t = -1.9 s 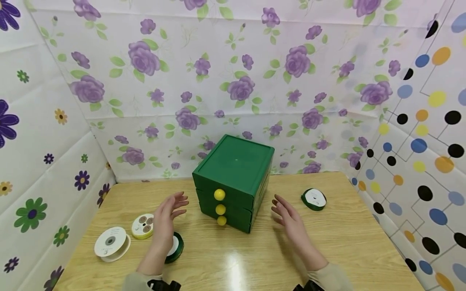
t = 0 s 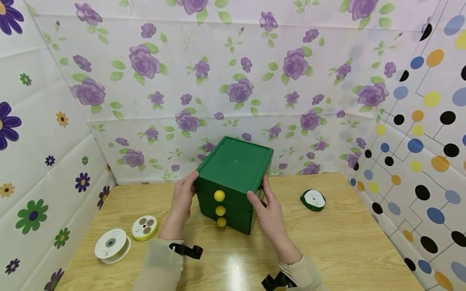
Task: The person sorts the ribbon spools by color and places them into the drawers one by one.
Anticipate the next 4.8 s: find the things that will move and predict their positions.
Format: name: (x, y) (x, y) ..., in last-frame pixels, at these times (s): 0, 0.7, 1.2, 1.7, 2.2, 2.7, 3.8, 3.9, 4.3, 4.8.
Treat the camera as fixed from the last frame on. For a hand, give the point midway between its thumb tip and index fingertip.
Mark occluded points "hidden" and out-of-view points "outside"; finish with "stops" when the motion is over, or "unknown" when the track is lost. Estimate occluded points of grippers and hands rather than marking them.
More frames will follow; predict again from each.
green drawer with yellow knob: (223, 191) (230, 193) (237, 191) (238, 188) stops
left hand: (198, 172) (202, 184) (207, 183) (207, 179) (206, 177) (201, 185) (235, 195) (235, 195) (237, 192) (239, 191)
right hand: (254, 181) (259, 176) (260, 177) (260, 174) (261, 168) stops

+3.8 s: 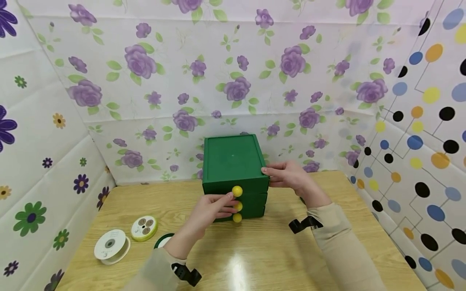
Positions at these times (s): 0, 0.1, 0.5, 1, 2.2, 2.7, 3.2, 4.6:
green drawer with yellow knob: (237, 187) (237, 187) (237, 186) (237, 186) (238, 194) (239, 199) (240, 200) (239, 204)
left hand: (233, 195) (233, 194) (235, 191) (237, 191) (238, 206) (240, 217) (240, 221) (232, 236)

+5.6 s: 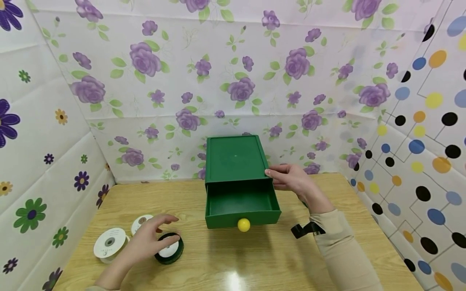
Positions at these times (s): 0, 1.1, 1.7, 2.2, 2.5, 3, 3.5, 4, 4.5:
dark green ribbon spool with small white center: (169, 247) (169, 247) (169, 247) (169, 247) (169, 247) (173, 233) (193, 200) (222, 191) (226, 194)
left hand: (179, 226) (178, 244) (176, 245) (176, 245) (176, 245) (181, 228) (198, 198) (225, 192) (229, 196)

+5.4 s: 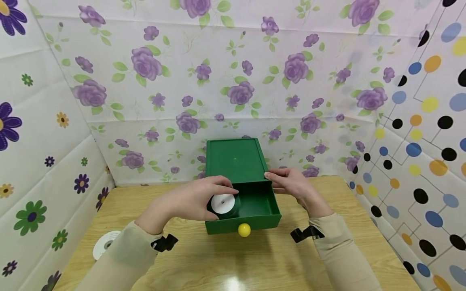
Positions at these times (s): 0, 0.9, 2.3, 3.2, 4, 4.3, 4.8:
left hand: (227, 204) (224, 210) (205, 164) (208, 170) stops
right hand: (264, 172) (264, 172) (264, 172) (264, 172) (286, 184) (296, 192) (304, 195)

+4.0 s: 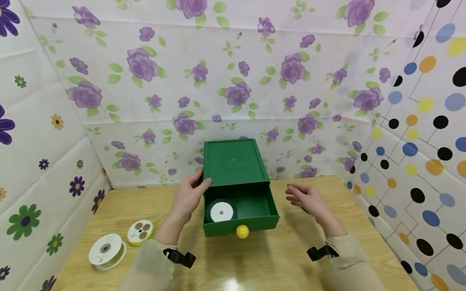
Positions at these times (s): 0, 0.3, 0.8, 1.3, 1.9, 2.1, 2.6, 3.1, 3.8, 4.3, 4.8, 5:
dark green ribbon spool with wide white label: hidden (309, 204) (309, 204) (310, 203) (309, 202) (309, 202) (309, 198) (295, 188) (259, 196) (252, 201) stops
right hand: (284, 185) (294, 193) (302, 196) (303, 199) (302, 199) (303, 199) (302, 195) (286, 183) (250, 195) (244, 199) (246, 205) (246, 205)

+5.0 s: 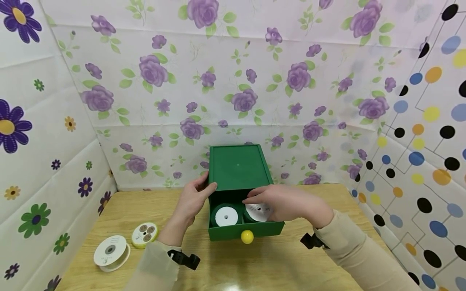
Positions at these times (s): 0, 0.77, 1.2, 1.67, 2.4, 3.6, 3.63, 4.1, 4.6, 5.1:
right hand: (251, 210) (251, 210) (250, 209) (261, 194) (274, 208) (248, 252) (248, 252) (245, 246) (243, 243) (241, 235)

